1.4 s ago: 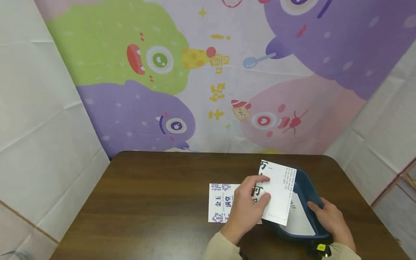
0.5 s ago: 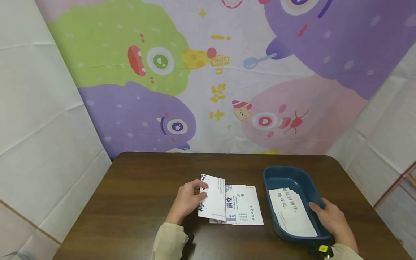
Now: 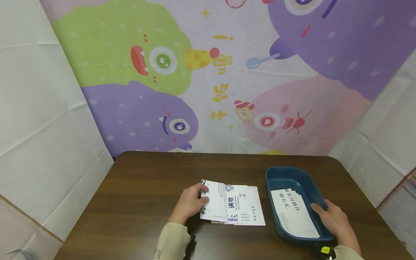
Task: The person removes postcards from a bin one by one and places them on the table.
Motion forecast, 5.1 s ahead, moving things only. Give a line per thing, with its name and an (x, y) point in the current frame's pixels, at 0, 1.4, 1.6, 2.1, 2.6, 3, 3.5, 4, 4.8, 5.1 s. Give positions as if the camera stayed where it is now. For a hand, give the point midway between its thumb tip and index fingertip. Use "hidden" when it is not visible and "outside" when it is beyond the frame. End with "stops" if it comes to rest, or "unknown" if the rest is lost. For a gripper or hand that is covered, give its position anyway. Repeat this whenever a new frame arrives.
white postcard with large dark green characters along its edge: (214, 201) (215, 203) (215, 203) (214, 204) (214, 204) (215, 204) (216, 205) (223, 204) stops
white postcard with thin calligraphy reading 一路有光: (294, 213) (294, 213) (294, 213) (294, 213) (294, 213) (294, 213) (294, 213) (294, 213) (302, 216) (302, 215)
left hand: (206, 191) (207, 199) (207, 199) (205, 199) (205, 199) (206, 200) (211, 196) (294, 207) (287, 210) (285, 208)

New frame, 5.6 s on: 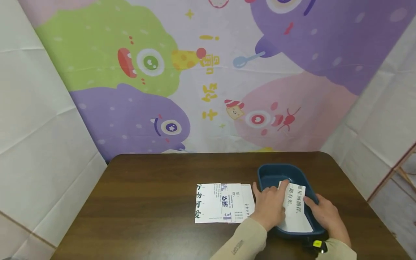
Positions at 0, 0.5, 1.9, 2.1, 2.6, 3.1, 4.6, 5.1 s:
white postcard with thin calligraphy reading 一路有光: (291, 206) (282, 182) (197, 202) stops
left hand: (280, 191) (261, 169) (189, 188) (188, 189) (189, 189) stops

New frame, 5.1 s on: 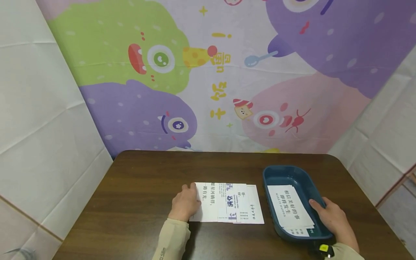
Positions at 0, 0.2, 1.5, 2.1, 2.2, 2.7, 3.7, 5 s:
white postcard with thin calligraphy reading 一路有光: (204, 202) (204, 202) (215, 203) stops
white postcard with bold text reading 相信美好的事即将发生: (290, 207) (290, 207) (296, 210) (297, 212) (297, 211) (297, 212) (300, 210) (195, 191)
left hand: (195, 191) (195, 190) (291, 202) (288, 202) (288, 201) (288, 201) (290, 185) (187, 181)

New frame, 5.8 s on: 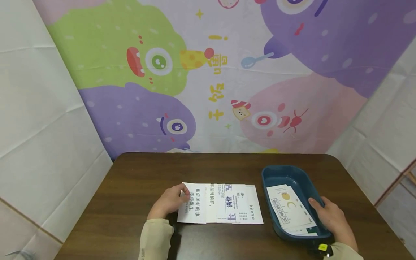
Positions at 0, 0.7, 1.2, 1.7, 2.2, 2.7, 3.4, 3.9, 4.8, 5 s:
white postcard with golden sun and moon: (289, 207) (289, 207) (289, 207) (289, 207) (289, 207) (289, 207) (308, 209) (306, 210) stops
left hand: (187, 194) (185, 195) (186, 194) (186, 194) (228, 187) (299, 199) (293, 203) (288, 197) stops

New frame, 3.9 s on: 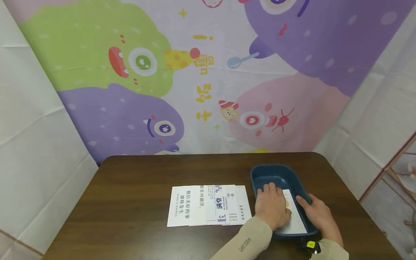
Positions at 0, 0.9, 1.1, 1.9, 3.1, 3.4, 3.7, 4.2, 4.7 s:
white postcard with golden sun and moon: (289, 212) (287, 212) (287, 212) (287, 212) (287, 214) (289, 216) (287, 218) (248, 195) (187, 198)
left hand: (277, 196) (278, 193) (276, 193) (277, 189) (278, 189) (285, 190) (287, 190) (243, 178) (180, 178)

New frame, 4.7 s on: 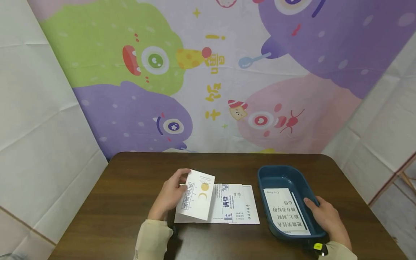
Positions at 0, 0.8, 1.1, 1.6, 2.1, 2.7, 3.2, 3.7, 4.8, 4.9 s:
white postcard with golden sun and moon: (197, 195) (174, 202) (178, 204) (179, 203) (179, 203) (179, 203) (179, 203) (183, 203) (180, 202) (179, 202)
left hand: (188, 176) (168, 188) (170, 190) (171, 190) (172, 191) (172, 191) (173, 193) (175, 194) unknown

